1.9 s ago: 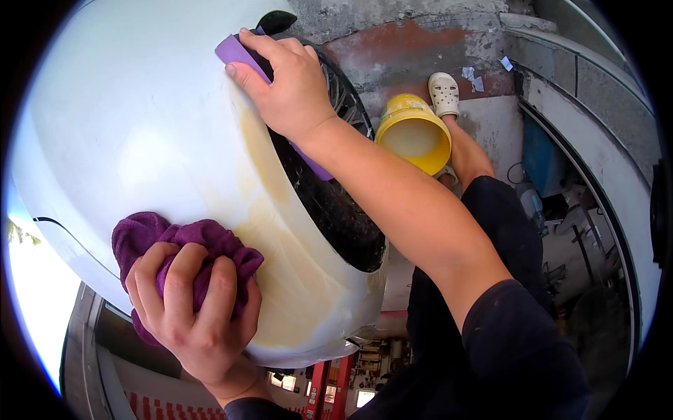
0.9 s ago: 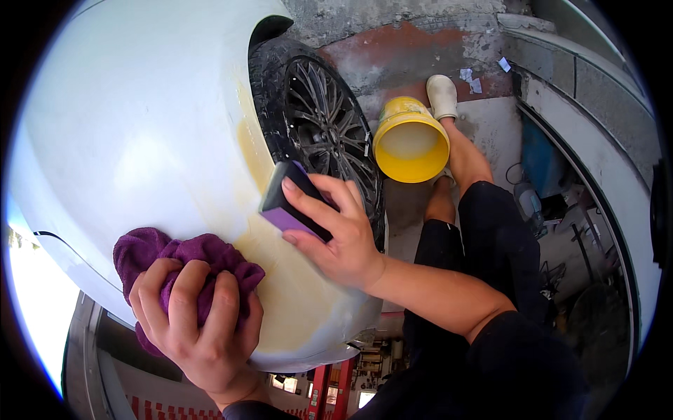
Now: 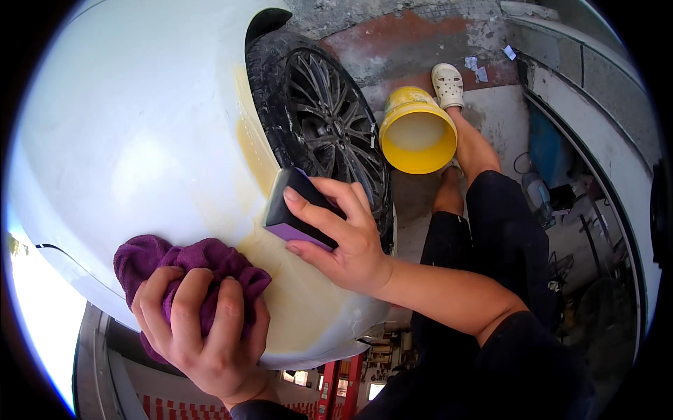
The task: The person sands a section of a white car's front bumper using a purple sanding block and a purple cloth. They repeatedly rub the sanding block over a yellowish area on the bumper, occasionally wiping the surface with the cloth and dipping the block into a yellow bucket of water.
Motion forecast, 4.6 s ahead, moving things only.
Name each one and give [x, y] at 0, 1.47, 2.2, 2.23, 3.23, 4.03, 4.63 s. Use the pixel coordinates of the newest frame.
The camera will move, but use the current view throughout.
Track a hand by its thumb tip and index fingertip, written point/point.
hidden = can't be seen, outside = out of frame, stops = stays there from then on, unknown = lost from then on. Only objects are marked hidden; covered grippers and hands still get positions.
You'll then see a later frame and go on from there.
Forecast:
purple and black sanding block: [306, 215] [278, 117] [247, 82] [266, 94] [315, 224] [375, 255] [459, 236]
purple cloth: [189, 281] [187, 267] [177, 275] [179, 263] [187, 277] [215, 264] [156, 106]
left hand: [243, 305]/[226, 286] [242, 298]/[226, 278] [236, 298]/[218, 277] [237, 296]/[220, 276] [239, 298]/[226, 279] [279, 283]/[270, 282] [208, 69]/[202, 50]
right hand: [288, 245]/[283, 195] [256, 155]/[254, 103] [222, 109]/[228, 58] [240, 142]/[242, 87] [288, 243]/[280, 196] [354, 259]/[356, 224] [450, 220]/[463, 187]

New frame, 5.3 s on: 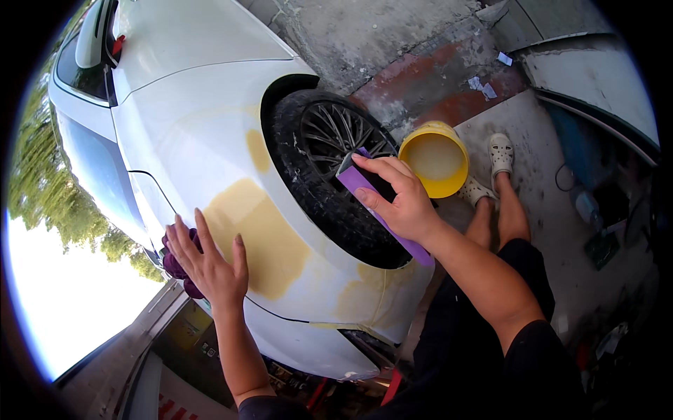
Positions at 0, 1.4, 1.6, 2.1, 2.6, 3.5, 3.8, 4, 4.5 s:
purple and black sanding block: [381, 205] [426, 226] [432, 224] [453, 233] [463, 257] [466, 274] [470, 260] [469, 257] [454, 262]
left hand: [233, 235]/[200, 211] [296, 161]/[257, 130] [283, 136]/[250, 107] [292, 150]/[254, 122] [360, 255]/[326, 233] [378, 288]/[338, 276] [330, 269]/[281, 258] [297, 227]/[244, 215] [354, 276]/[306, 253]
right hand: [359, 194]/[358, 159] [406, 215]/[405, 183] [412, 210]/[413, 178] [434, 216]/[435, 186] [442, 242]/[438, 214] [445, 261]/[440, 237] [449, 244]/[446, 217] [450, 239]/[449, 212] [434, 243]/[433, 218]

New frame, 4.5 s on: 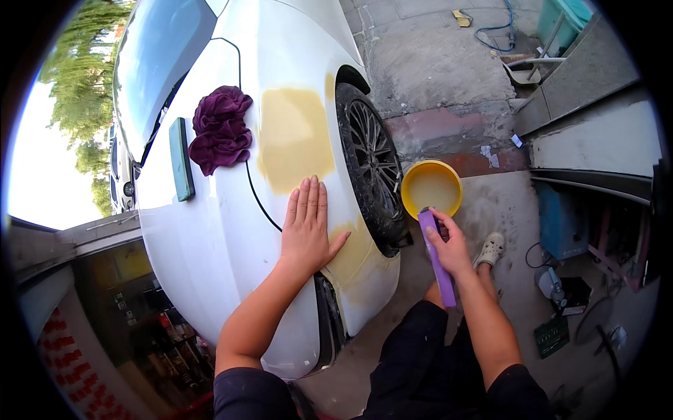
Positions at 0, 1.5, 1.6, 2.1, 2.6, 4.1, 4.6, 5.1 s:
purple and black sanding block: [437, 255] [454, 171] [452, 167] [437, 173] [440, 243] [460, 241] [459, 237] [465, 232]
purple cloth: [221, 128] [221, 128] [221, 128] [218, 133] [321, 197] [445, 230] stops
left hand: [346, 228]/[318, 182] [339, 131]/[327, 93] [337, 140]/[324, 102] [225, 137]/[198, 111] [331, 205]/[321, 186] [449, 223]/[442, 220] [440, 218]/[443, 218] [426, 222]/[441, 215]
right hand: [426, 229]/[430, 210] [441, 146]/[441, 136] [438, 143]/[437, 133] [425, 143]/[424, 138] [450, 209]/[428, 214] [456, 214]/[462, 220] [455, 210]/[458, 210] [464, 212]/[460, 210]

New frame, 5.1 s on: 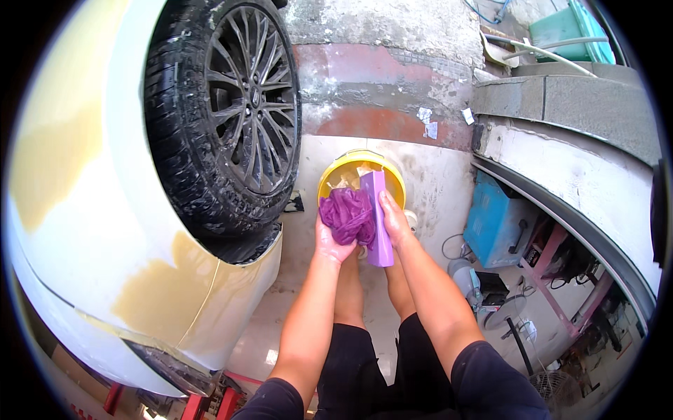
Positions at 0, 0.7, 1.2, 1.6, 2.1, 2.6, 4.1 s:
purple and black sanding block: [376, 217] [378, 234] [261, 298] [193, 289] [206, 312] [207, 327] [153, 284]
purple cloth: [346, 215] [349, 234] [102, 348] [87, 325] [59, 307] [64, 317] [56, 320]
left hand: [323, 198]/[347, 191] [357, 234]/[347, 210] [112, 349]/[83, 344] [128, 321]/[73, 313] [73, 295]/[49, 283] [69, 297]/[45, 289] [60, 292]/[34, 286]
right hand: [381, 191]/[374, 185] [371, 214]/[378, 186] [248, 289]/[248, 237] [171, 284]/[173, 261] [186, 306]/[185, 287] [188, 321]/[180, 310] [141, 290]/[120, 269]

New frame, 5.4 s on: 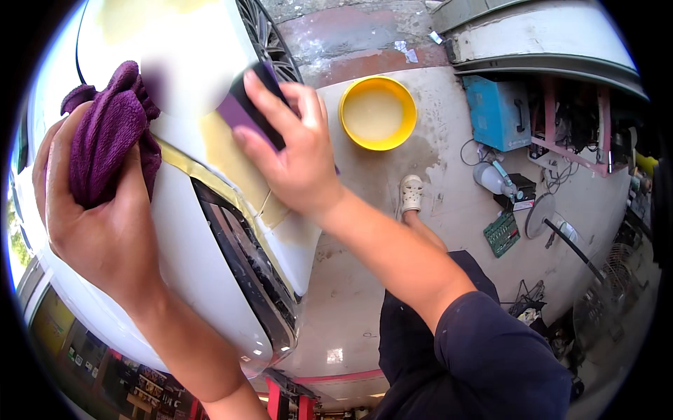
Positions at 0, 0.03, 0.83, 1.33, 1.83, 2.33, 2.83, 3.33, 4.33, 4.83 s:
purple and black sanding block: [268, 113] [276, 128] [279, 156] [264, 118] [245, 53] [236, 40] [264, 91] [297, 132] [250, 115] [231, 91]
purple cloth: [110, 134] [117, 125] [120, 152] [125, 151] [134, 154] [122, 145] [119, 140] [124, 128] [125, 205] [128, 195]
left hand: [127, 123]/[97, 93] [128, 121]/[99, 92] [116, 165]/[87, 126] [125, 162]/[93, 123] [143, 150]/[105, 130] [121, 157]/[84, 132] [116, 156]/[84, 124] [120, 138]/[78, 104] [132, 202]/[81, 196] [136, 191]/[82, 186]
right hand: [241, 134]/[256, 76] [249, 155]/[262, 97] [268, 190]/[252, 143] [255, 152]/[235, 113] [213, 80]/[196, 35] [206, 63]/[199, 19] [248, 120]/[239, 74] [281, 154]/[275, 124] [228, 149]/[205, 106] [211, 114]/[189, 73]

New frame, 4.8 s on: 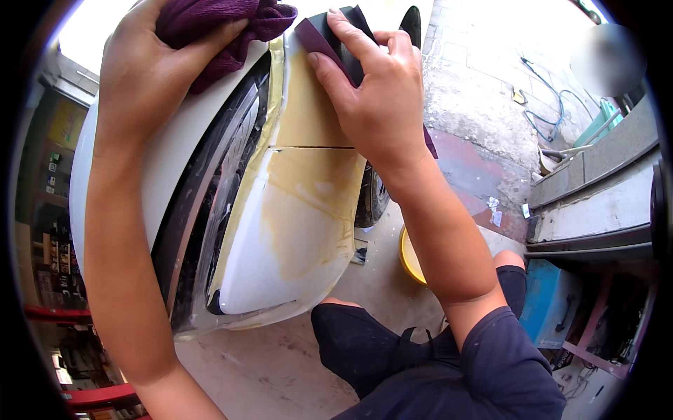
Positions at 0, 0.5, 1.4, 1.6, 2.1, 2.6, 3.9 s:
purple and black sanding block: [349, 58] [347, 76] [344, 144] [359, 122] [360, 115] [350, 108] [357, 62]
left hand: [231, 28]/outside [221, 27]/outside [235, 24]/outside [230, 26]/outside [274, 19]/outside [256, 22]/outside [256, 31]/outside
right hand: [321, 61]/[336, 16] [318, 86]/[335, 36] [320, 169]/[320, 113] [346, 153]/[316, 110] [328, 153]/[321, 105] [315, 142]/[301, 93] [320, 76]/[317, 30]

